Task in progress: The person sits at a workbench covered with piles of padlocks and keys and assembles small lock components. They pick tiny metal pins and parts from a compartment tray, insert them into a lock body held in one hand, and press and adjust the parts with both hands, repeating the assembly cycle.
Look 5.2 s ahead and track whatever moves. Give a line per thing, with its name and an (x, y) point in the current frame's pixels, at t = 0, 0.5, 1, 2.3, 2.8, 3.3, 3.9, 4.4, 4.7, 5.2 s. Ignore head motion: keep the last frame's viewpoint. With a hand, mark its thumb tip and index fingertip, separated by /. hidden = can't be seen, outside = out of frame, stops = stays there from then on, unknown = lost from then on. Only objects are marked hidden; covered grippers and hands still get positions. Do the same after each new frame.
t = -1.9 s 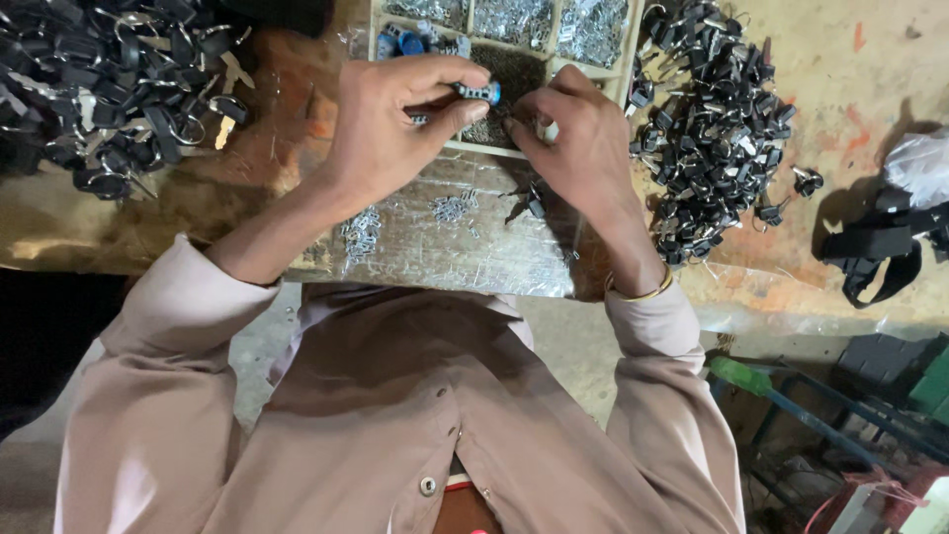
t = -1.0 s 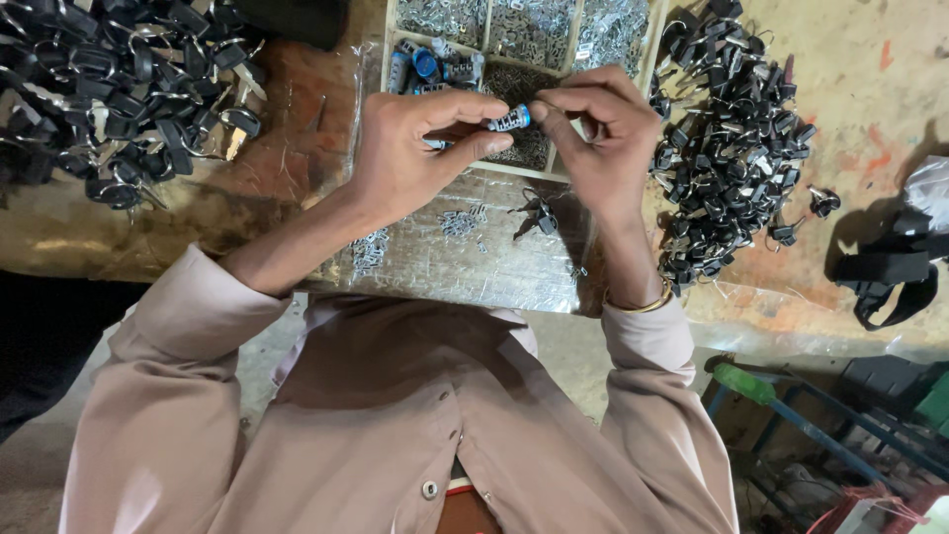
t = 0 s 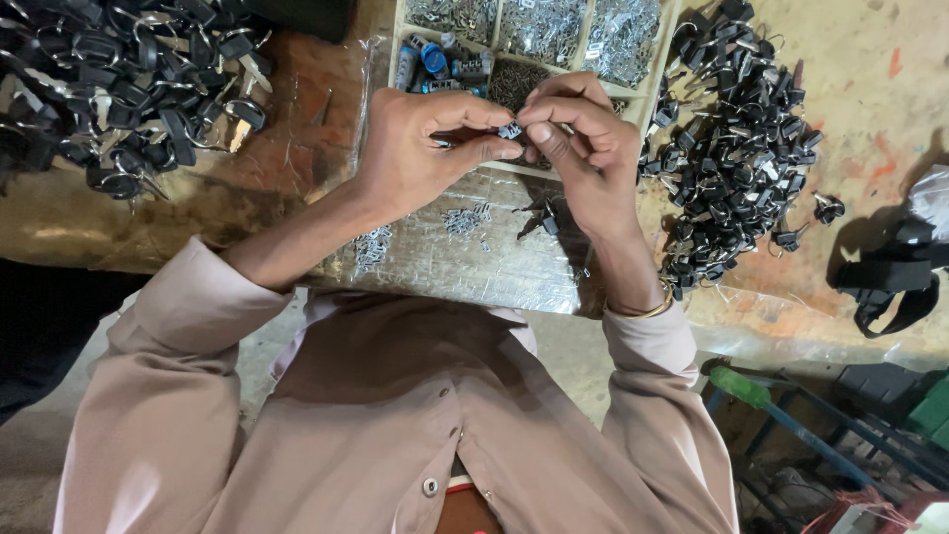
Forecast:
right hand: (533, 128)/(525, 117) (523, 137)/(521, 117) (540, 133)/(544, 114) (529, 139)/(527, 120) (522, 137)/(516, 116) (533, 136)/(536, 118) (539, 127)/(537, 108) (550, 115)/(554, 104) (549, 114)/(552, 102) (542, 127)/(542, 111)

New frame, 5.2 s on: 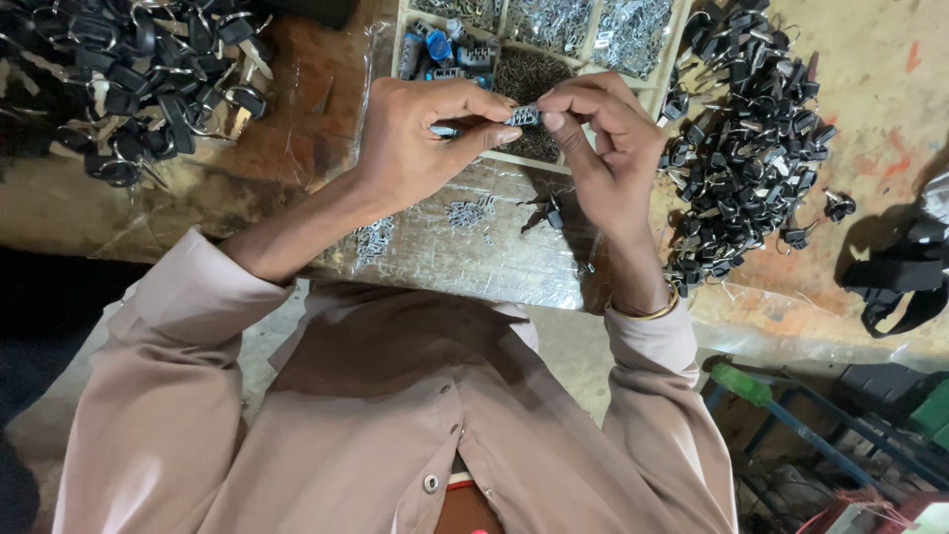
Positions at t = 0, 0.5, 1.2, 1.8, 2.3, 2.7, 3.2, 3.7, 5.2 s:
silver lock cylinder with blue cap: (522, 116) (519, 118) (520, 120) (490, 156) (387, 262) (440, 302) (446, 301) (375, 293) (446, 300)
left hand: (510, 129)/(503, 110) (510, 131)/(504, 114) (507, 133)/(501, 113) (470, 169)/(460, 152) (381, 273)/(369, 250) (428, 316)/(427, 296) (432, 315)/(431, 298) (374, 306)/(361, 288) (436, 314)/(433, 297)
right hand: (547, 117)/(548, 100) (538, 124)/(537, 107) (566, 145)/(564, 124) (492, 269)/(502, 246) (427, 322)/(426, 289) (480, 312)/(483, 302) (458, 311)/(469, 289) (414, 303)/(402, 273) (476, 318)/(475, 308)

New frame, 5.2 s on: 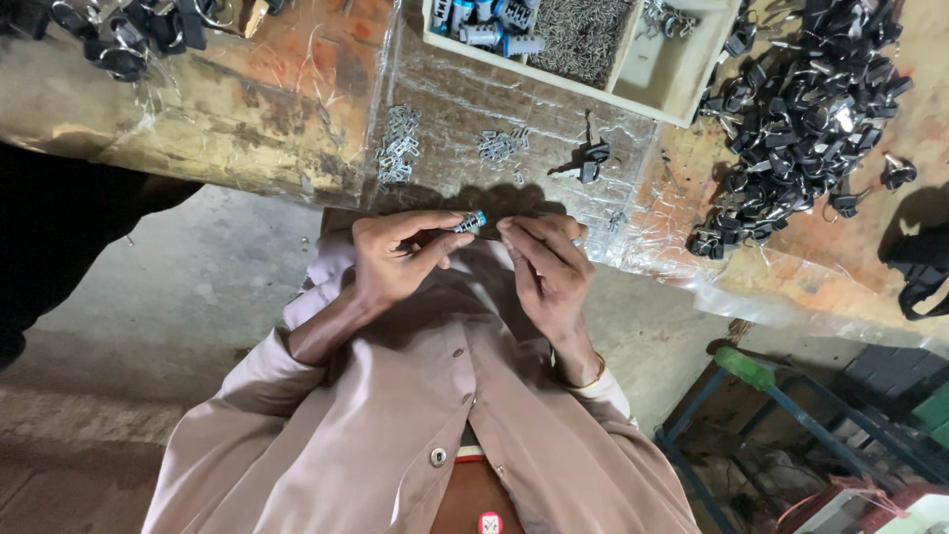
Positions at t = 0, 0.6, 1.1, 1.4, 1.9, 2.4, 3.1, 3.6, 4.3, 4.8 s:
silver lock cylinder with blue cap: (470, 223) (472, 223) (500, 246) (497, 241) (486, 234) (488, 232) (492, 231) (491, 233) (478, 226) (469, 218)
left hand: (458, 237)/(456, 217) (461, 238)/(459, 216) (488, 260)/(489, 243) (482, 253)/(481, 235) (472, 247)/(472, 227) (475, 247)/(476, 224) (477, 245)/(476, 225) (474, 244)/(478, 229) (468, 239)/(467, 219) (461, 235)/(457, 212)
right hand: (502, 242)/(503, 229) (488, 233)/(502, 221) (516, 265)/(521, 246) (599, 242)/(620, 223) (566, 256)/(620, 229) (553, 263)/(591, 243) (510, 249)/(525, 239) (501, 250)/(512, 239) (531, 253)/(569, 226) (533, 245)/(537, 234)

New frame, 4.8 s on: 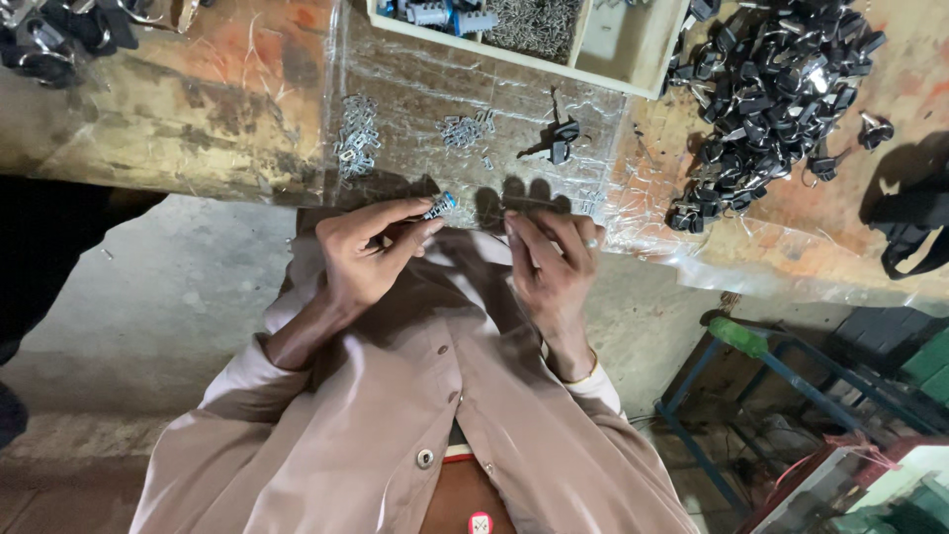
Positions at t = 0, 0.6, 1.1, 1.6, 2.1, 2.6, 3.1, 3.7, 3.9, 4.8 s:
silver lock cylinder with blue cap: (439, 206) (446, 211) (397, 208) (369, 209) (422, 213) (426, 211) (369, 200) (432, 214) (434, 216) (447, 260)
left hand: (432, 225)/(425, 200) (426, 230)/(426, 204) (392, 228)/(380, 207) (365, 228)/(350, 208) (413, 234)/(405, 211) (408, 231)/(408, 209) (370, 223)/(354, 201) (427, 233)/(414, 211) (425, 234)/(418, 217) (443, 266)/(410, 262)
right hand: (510, 229)/(511, 217) (447, 230)/(465, 211) (423, 219)/(421, 192) (410, 233)/(427, 182) (471, 233)/(471, 222) (432, 230)/(447, 194) (404, 241)/(400, 209) (452, 235)/(458, 221) (444, 235)/(463, 208) (461, 278)/(457, 246)

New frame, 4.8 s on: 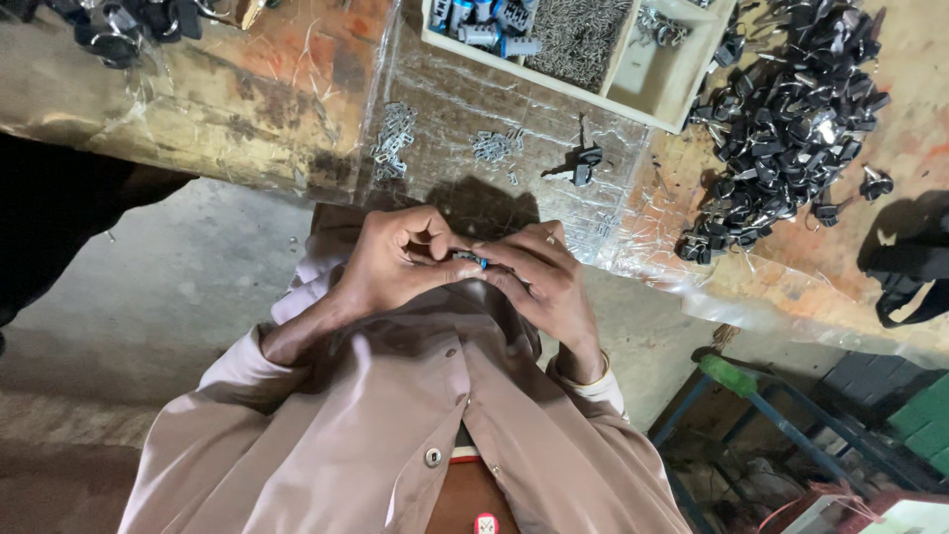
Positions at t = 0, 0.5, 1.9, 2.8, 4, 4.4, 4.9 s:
silver lock cylinder with blue cap: (470, 260) (468, 240) hidden hidden hidden hidden hidden
black-headed keys on a ring: (583, 165) (605, 199) hidden hidden hidden hidden hidden
black-headed keys on a ring: hidden hidden hidden (684, 173) (609, 116) stops
left hand: (466, 265)/(435, 258) (464, 241)/(413, 243) (472, 248)/(469, 233) (518, 66)/(512, 34) outside outside outside
right hand: (481, 278)/(482, 247) (600, 208)/(626, 199) outside (691, 184)/(708, 178) outside outside outside

